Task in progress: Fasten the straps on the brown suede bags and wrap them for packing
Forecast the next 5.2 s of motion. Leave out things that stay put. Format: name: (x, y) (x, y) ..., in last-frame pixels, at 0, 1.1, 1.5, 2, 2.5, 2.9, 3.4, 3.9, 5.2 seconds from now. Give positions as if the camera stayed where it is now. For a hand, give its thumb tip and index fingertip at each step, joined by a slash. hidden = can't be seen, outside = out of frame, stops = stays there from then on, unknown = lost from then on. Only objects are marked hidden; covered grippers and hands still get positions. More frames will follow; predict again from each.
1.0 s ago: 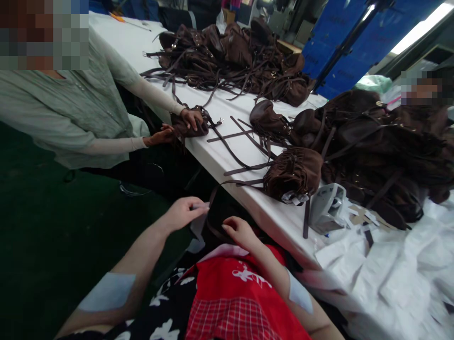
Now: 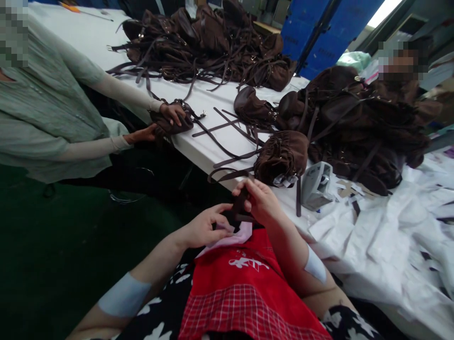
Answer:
translucent plastic strap sleeve: (221, 227) (220, 218) (219, 217) (216, 212) (218, 223) (225, 218) (215, 220) stops
left hand: (229, 235)/(229, 236) (229, 224)/(222, 231) (230, 221)/(223, 229) (223, 215)/(217, 218) (227, 232)/(215, 231) (227, 220)/(225, 225) (225, 214)/(219, 226) (220, 214)/(213, 224) (219, 213)/(216, 226)
right hand: (248, 180)/(241, 188) (260, 189)/(252, 196) (264, 185)/(255, 194) (268, 192)/(256, 195) (247, 207)/(237, 209) (245, 202)/(230, 204) (257, 186)/(240, 189) (236, 195)/(228, 197) (247, 185)/(239, 188)

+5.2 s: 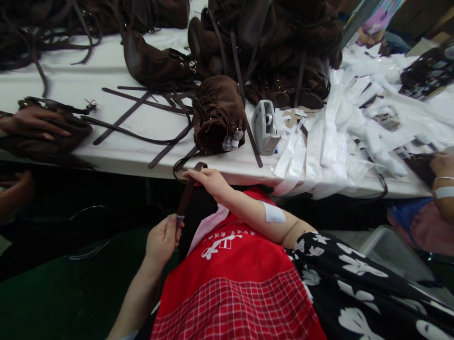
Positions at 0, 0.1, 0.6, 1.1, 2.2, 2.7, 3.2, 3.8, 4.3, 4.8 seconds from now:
brown suede bag with long strap: (219, 114) (218, 115) (211, 116) (209, 115) (210, 117) (209, 116) (208, 118) (202, 119) (203, 119) (206, 117)
translucent plastic strap sleeve: (179, 221) (182, 222) (177, 218) (170, 219) (160, 216) (168, 221) (164, 215) (169, 211) (170, 207) (170, 198)
left hand: (176, 216)/(182, 228) (178, 214)/(186, 225) (170, 210)/(183, 221) (169, 211)/(179, 224) (147, 205)/(150, 202) (148, 254)/(170, 248) (165, 245)/(174, 246) (166, 229)/(177, 235) (172, 221)/(180, 227) (164, 210)/(177, 221)
right hand: (187, 171)/(184, 178) (189, 170)/(184, 178) (179, 183)/(170, 191) (169, 205)/(162, 212) (163, 241)/(171, 232) (148, 231)/(135, 237) (150, 215)/(146, 233) (161, 193)/(151, 212) (164, 189)/(158, 207) (163, 187)/(157, 205)

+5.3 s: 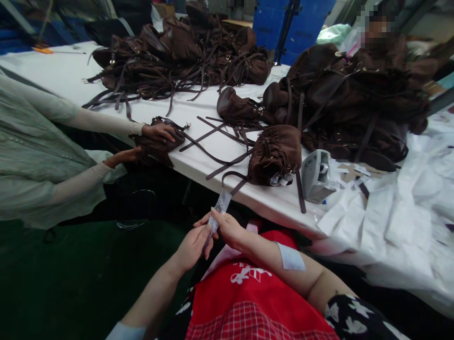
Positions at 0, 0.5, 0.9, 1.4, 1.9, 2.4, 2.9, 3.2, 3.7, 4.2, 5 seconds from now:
brown suede bag with long strap: (275, 155) (277, 156) (277, 155) (279, 155) (277, 156) (277, 155) (279, 156) (276, 156) (276, 159) (267, 166) (273, 158)
translucent plastic strap sleeve: (219, 211) (210, 221) (210, 224) (215, 217) (214, 216) (216, 215) (217, 212) (219, 212) (219, 215) (191, 212) (199, 217)
left hand: (213, 225)/(216, 239) (190, 252)/(193, 267) (184, 257)/(186, 273) (193, 250)/(194, 262) (195, 245)/(194, 258) (194, 242)/(193, 254) (203, 235)/(207, 246) (207, 229)/(211, 240) (200, 239)/(202, 250) (187, 238)/(194, 244) (181, 210)/(177, 204)
right hand: (211, 209)/(201, 225) (226, 188)/(216, 194) (237, 185)/(228, 188) (213, 210)/(203, 218) (219, 201)/(212, 203) (240, 187)/(233, 189) (225, 197)/(214, 204) (221, 199)/(213, 205) (240, 184)/(235, 184) (207, 231)/(204, 219) (240, 223)/(235, 236)

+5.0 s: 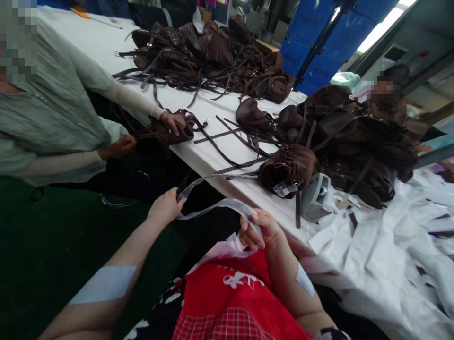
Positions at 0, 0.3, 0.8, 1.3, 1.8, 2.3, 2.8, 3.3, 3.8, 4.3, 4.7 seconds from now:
translucent plastic strap sleeve: (206, 208) (209, 199) (204, 196) (228, 205) (229, 201) (230, 207) (231, 209) (225, 222) (228, 218) (224, 215) (219, 232)
left hand: (186, 198)/(181, 192) (213, 226)/(225, 210) (182, 221)/(189, 219) (240, 222)/(242, 221) (228, 210)/(227, 219) (231, 216)/(229, 226) (229, 217)/(224, 224) (231, 220)/(228, 218) (233, 221)/(227, 217) (228, 215)/(224, 219) (228, 224)/(221, 235)
right hand: (251, 219)/(241, 231) (230, 220)/(220, 230) (264, 201)/(254, 203) (241, 205)/(239, 214) (244, 206)/(243, 197) (236, 209)/(230, 201) (235, 208)/(235, 216) (219, 220)/(224, 231) (228, 215)/(229, 224) (218, 219)/(223, 234) (224, 233)/(218, 227)

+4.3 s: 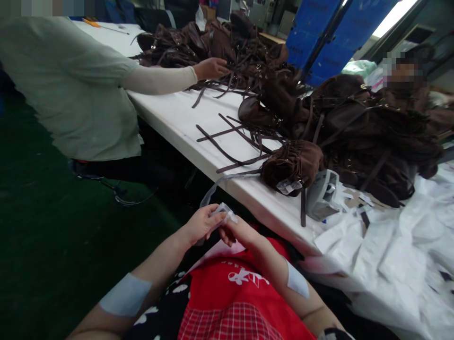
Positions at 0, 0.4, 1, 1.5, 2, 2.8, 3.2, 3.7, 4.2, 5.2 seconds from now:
translucent plastic strap sleeve: (224, 212) (219, 228) (230, 209) (228, 211) (222, 213) (226, 214) (231, 210) (235, 208) (228, 219) (234, 206)
left hand: (227, 212)/(224, 216) (228, 221)/(221, 231) (234, 215)/(231, 201) (234, 213)/(233, 210) (233, 215)/(231, 210) (232, 212)/(227, 220) (234, 220)/(229, 209) (235, 213)/(230, 205) (231, 222)/(222, 222) (238, 209)/(231, 204)
right hand: (218, 216)/(224, 231) (224, 230)/(218, 224) (225, 213)/(226, 219) (227, 214)/(228, 228) (231, 215)/(225, 205) (230, 217)/(226, 202) (237, 210)/(233, 208) (231, 211)/(236, 216) (232, 223)/(229, 220) (237, 213)/(235, 209)

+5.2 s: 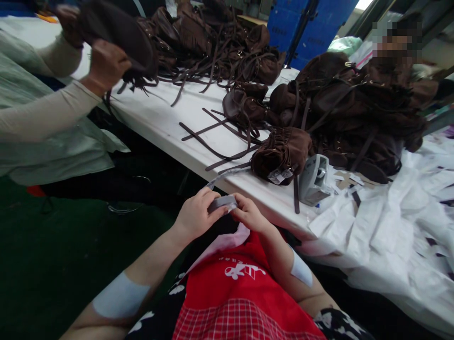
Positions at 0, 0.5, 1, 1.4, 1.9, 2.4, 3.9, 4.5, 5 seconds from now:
translucent plastic strap sleeve: (223, 203) (227, 199) (227, 206) (231, 201) (234, 216) (241, 204) (250, 226) (263, 227) (271, 213)
left hand: (227, 207)/(220, 202) (227, 203)/(222, 203) (232, 214)/(223, 209) (236, 210)/(229, 202) (237, 224)/(230, 214) (243, 215)/(237, 204) (248, 208)/(254, 221) (267, 220)/(261, 226) (270, 203)/(267, 219)
right hand: (227, 210)/(225, 206) (228, 206)/(227, 207) (231, 214)/(228, 207) (234, 203)/(233, 205) (242, 223)/(230, 211) (244, 210)/(242, 204) (259, 218)/(254, 223) (265, 223)/(260, 225) (285, 227)/(272, 224)

